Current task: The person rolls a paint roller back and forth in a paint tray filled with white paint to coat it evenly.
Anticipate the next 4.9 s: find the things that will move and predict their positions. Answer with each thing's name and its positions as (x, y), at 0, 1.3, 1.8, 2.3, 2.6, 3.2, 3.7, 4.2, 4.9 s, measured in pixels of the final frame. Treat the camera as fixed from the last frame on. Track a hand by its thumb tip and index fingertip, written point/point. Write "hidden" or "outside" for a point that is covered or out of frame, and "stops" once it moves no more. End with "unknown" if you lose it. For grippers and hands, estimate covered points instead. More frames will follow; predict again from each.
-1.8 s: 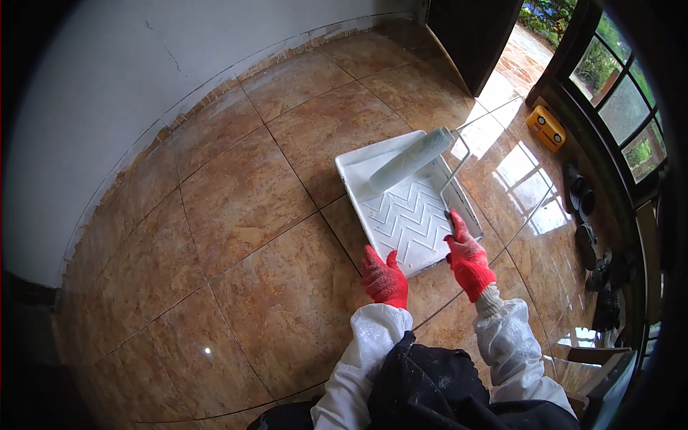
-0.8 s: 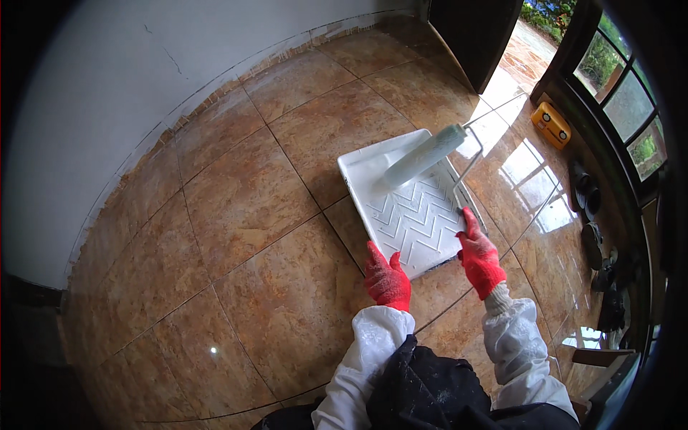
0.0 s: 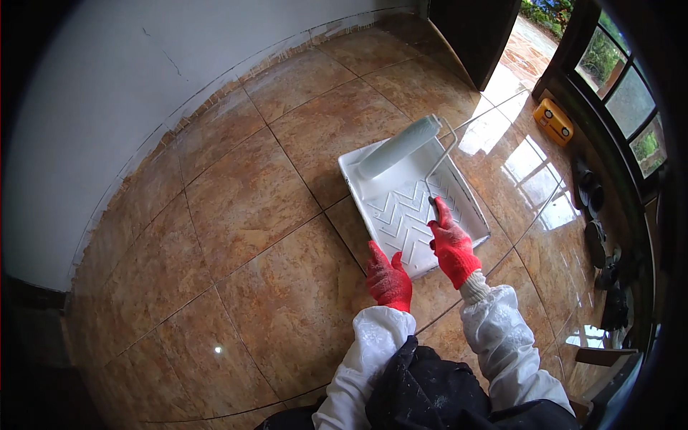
paint roller: (399, 147) (406, 142) (412, 156) (403, 177) (400, 178) (390, 162) (391, 160) (395, 167) (428, 168)
left hand: (399, 252)/(369, 244) (399, 251)/(370, 242) (400, 250)/(371, 241) (399, 250)/(371, 241) (399, 252)/(371, 242) (398, 252)/(370, 242) (399, 251)/(371, 242) (398, 250)/(371, 241) (413, 264)/(382, 254)
right hand: (432, 226)/(437, 201) (435, 221)/(441, 198) (448, 242)/(454, 217) (446, 247)/(451, 229) (437, 237)/(443, 223) (425, 218)/(429, 204) (422, 213)/(429, 197) (427, 224)/(431, 208) (464, 250)/(470, 228)

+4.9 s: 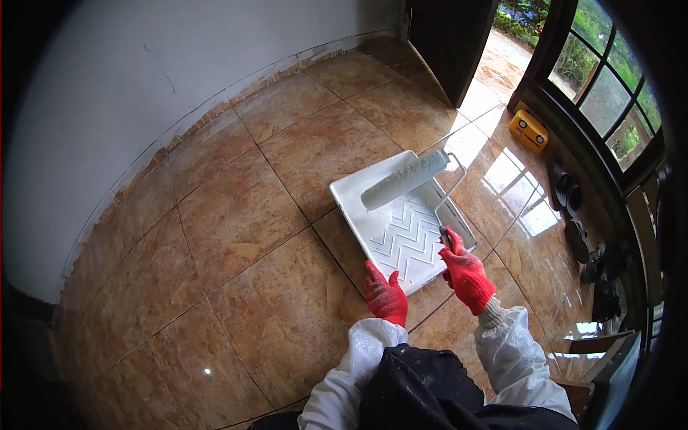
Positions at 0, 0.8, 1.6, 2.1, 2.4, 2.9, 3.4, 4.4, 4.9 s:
paint roller: (404, 180) (432, 167) (395, 173) (407, 186) (416, 198) (402, 216) (393, 205) (392, 195) (415, 179)
right hand: (442, 252)/(446, 232) (465, 241)/(470, 221) (432, 246)/(436, 225) (448, 262)/(452, 243) (462, 270)/(463, 254) (455, 275)/(451, 266) (437, 259)/(438, 247) (427, 251)/(429, 236) (454, 247)/(457, 226)

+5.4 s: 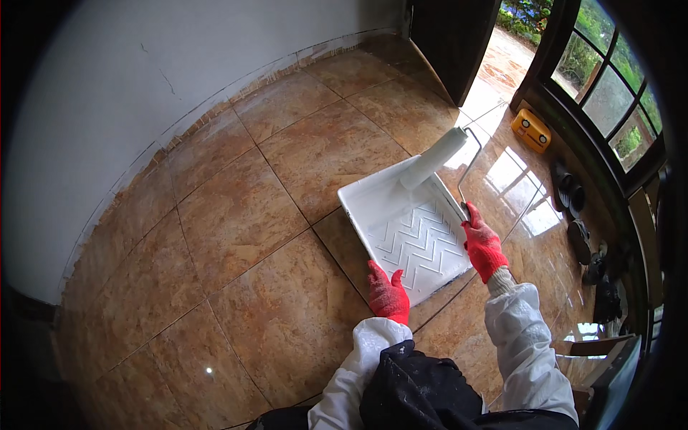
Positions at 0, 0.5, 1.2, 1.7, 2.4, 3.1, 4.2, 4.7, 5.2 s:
paint roller: (433, 158) (414, 168) (403, 202) (401, 211) (392, 202) (390, 193) (435, 175) (438, 158) (427, 158)
right hand: (464, 225)/(467, 205) (440, 240)/(446, 220) (447, 267)/(449, 251) (451, 266)/(449, 256) (431, 256)/(436, 244) (428, 249)/(431, 236) (471, 251)/(474, 228) (471, 230)/(472, 209) (451, 236)/(452, 215)

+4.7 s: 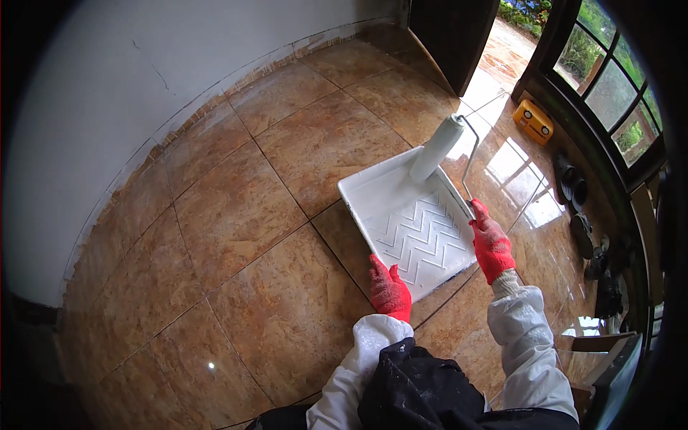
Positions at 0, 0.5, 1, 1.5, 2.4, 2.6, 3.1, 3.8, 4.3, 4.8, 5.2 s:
paint roller: (436, 148) (425, 149) (387, 169) (403, 180) (405, 175) (403, 192) (396, 198) (387, 182) (393, 189) (405, 206) (416, 223)
right hand: (471, 223)/(472, 201) (451, 229)/(452, 207) (424, 255)/(425, 230) (450, 262)/(452, 239) (441, 252)/(445, 231) (449, 260)/(451, 243) (446, 254)/(445, 242) (426, 237)/(429, 222) (428, 247)/(428, 223) (453, 264)/(453, 252) (466, 284)/(466, 270)

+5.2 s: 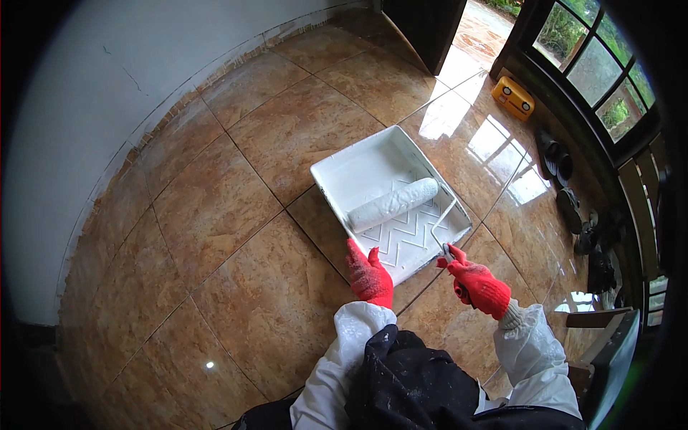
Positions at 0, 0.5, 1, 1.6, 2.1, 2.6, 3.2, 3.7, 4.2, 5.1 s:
paint roller: (392, 204) (369, 179) (368, 171) (416, 147) (407, 126) (375, 142) (395, 151) (377, 150) (388, 170) (393, 199)
right hand: (448, 264)/(448, 249) (417, 237)/(420, 221) (418, 244)/(419, 220) (457, 216)/(459, 195) (445, 198)/(445, 177) (414, 220)/(415, 197) (443, 227)/(442, 204) (417, 227)/(419, 207) (437, 251)/(440, 229) (449, 267)/(446, 280)

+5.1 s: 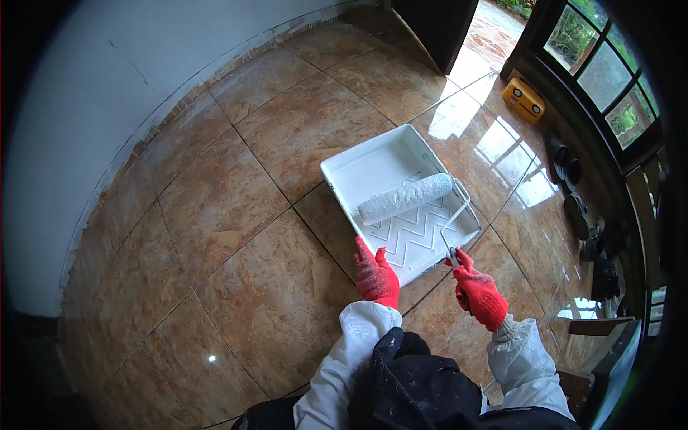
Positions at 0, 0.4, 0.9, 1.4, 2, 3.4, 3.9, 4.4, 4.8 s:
paint roller: (404, 199) (401, 200) (395, 194) (373, 169) (374, 163) (404, 140) (415, 152) (389, 148) (414, 150)
right hand: (458, 270)/(454, 282) (455, 271)/(452, 272) (444, 257)/(443, 247) (415, 226)/(419, 213) (412, 221)/(413, 210) (437, 210)/(444, 191) (451, 226)/(457, 205) (429, 224)/(434, 203) (453, 225)/(459, 204)

